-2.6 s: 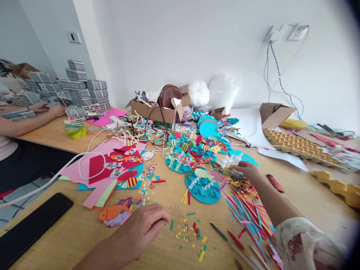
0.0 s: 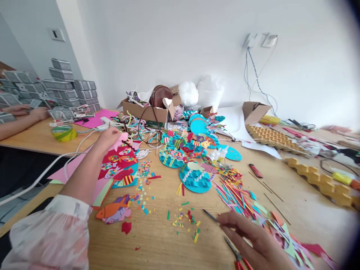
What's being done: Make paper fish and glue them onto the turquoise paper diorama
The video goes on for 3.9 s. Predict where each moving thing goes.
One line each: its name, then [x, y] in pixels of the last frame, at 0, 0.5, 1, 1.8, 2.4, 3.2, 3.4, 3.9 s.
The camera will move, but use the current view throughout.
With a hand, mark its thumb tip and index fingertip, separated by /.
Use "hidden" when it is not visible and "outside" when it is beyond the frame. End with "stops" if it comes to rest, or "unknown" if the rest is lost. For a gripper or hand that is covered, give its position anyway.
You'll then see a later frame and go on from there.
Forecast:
pink paper fish with green and yellow stripes on a brown pipe cleaner: [120, 140] [175, 189] [179, 194] [177, 191] [191, 186] [171, 181] [184, 176] [179, 182]
left hand: [127, 136]/[128, 137] [177, 180]/[173, 182] [183, 193]/[180, 184] [182, 200]/[184, 189] [183, 202]/[185, 196] [180, 190]/[181, 186] [184, 196]/[185, 188] [187, 199]/[184, 198]
right hand: [220, 226]/[214, 225] [185, 205]/[185, 197] [191, 207]/[188, 210] [187, 207]/[184, 210] [198, 200]/[195, 200] [183, 202]/[181, 199] stops

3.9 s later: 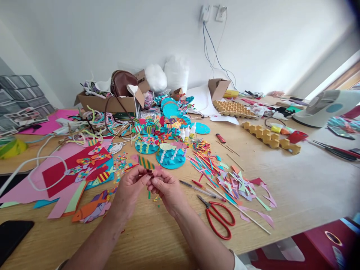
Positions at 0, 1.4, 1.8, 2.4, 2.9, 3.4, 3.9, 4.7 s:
pink paper fish with green and yellow stripes on a brown pipe cleaner: [146, 164] [139, 168] [141, 168] [136, 169] [140, 173] [139, 170] [142, 172] [147, 178]
left hand: [154, 175]/[153, 176] [153, 182]/[150, 178] [153, 178]/[150, 175] [151, 181]/[149, 181] [152, 189]/[150, 188] [150, 181]/[150, 183] [149, 178]/[149, 182] [151, 183]/[150, 186]
right hand: [151, 179]/[151, 178] [150, 185]/[151, 190] [151, 184]/[148, 189] [155, 185]/[149, 192] [152, 191]/[151, 197] [151, 183]/[150, 188] [149, 179]/[150, 187] [150, 184]/[149, 190]

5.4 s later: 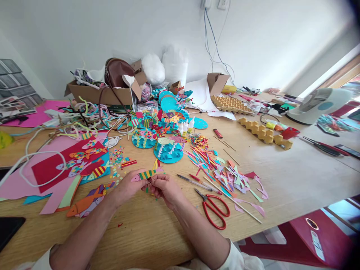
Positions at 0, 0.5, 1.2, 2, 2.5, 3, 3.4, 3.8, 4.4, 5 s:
pink paper fish with green and yellow stripes on a brown pipe cleaner: [147, 175] [148, 178] [140, 163] [138, 164] [130, 166] [123, 170] [128, 170] [129, 173] [130, 175] [130, 176]
small white glue bottle with yellow label: [191, 125] [191, 125] [191, 125] [191, 125] [194, 134] [197, 144] [201, 154] [195, 156] [183, 151] [180, 151]
left hand: [154, 179]/[148, 184] [152, 184]/[149, 185] [147, 177]/[146, 175] [144, 177]/[142, 177] [143, 175]/[140, 177] [139, 177]/[135, 178] [143, 181]/[141, 180] [142, 183]/[141, 183] stops
right hand: [151, 183]/[151, 186] [149, 186]/[150, 189] [146, 177]/[150, 180] [193, 154]/[192, 155] unknown

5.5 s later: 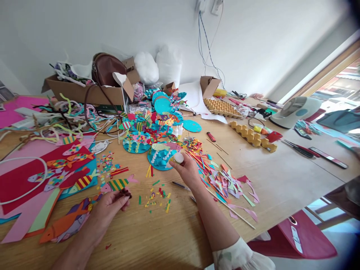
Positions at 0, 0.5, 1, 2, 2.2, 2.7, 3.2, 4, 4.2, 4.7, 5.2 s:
pink paper fish with green and yellow stripes on a brown pipe cleaner: [118, 184] [126, 177] [132, 171] [131, 175] stops
small white glue bottle with yellow label: [177, 159] [173, 167] [175, 169] [181, 165] [179, 164] [175, 163] stops
left hand: [131, 196]/[131, 196] [126, 194]/[125, 192] [120, 190]/[122, 192] [160, 176]/[164, 175] stops
right hand: [169, 162]/[175, 162] [168, 170]/[171, 165] [169, 172]/[171, 166] [172, 166]/[177, 165] [172, 166]/[175, 163] stops

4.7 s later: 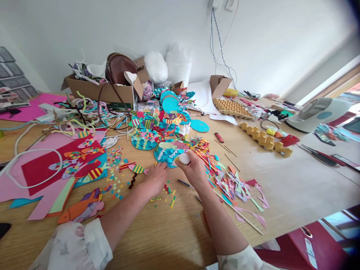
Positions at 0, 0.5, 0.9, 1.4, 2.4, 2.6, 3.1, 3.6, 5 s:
small white glue bottle with yellow label: [183, 159] [182, 159] [183, 159] [182, 159] [181, 160] [181, 160] [183, 158] [182, 159] [198, 162]
right hand: [176, 161]/[182, 162] [176, 162]/[181, 163] [176, 162]/[181, 163] [176, 162]/[182, 163] [175, 162]/[181, 162] [176, 162]/[181, 162] [175, 161]/[181, 162] [176, 162]/[181, 162] [192, 160]/[195, 163]

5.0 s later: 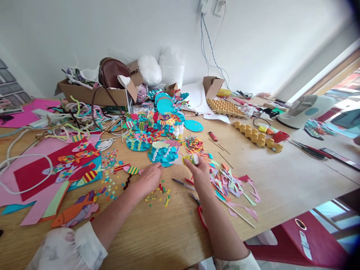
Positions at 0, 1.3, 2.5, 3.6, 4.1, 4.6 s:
small white glue bottle with yellow label: [190, 160] [194, 159] [174, 186] hidden [186, 128] [184, 128]
right hand: [184, 159]/[188, 162] [194, 157]/[195, 159] unknown

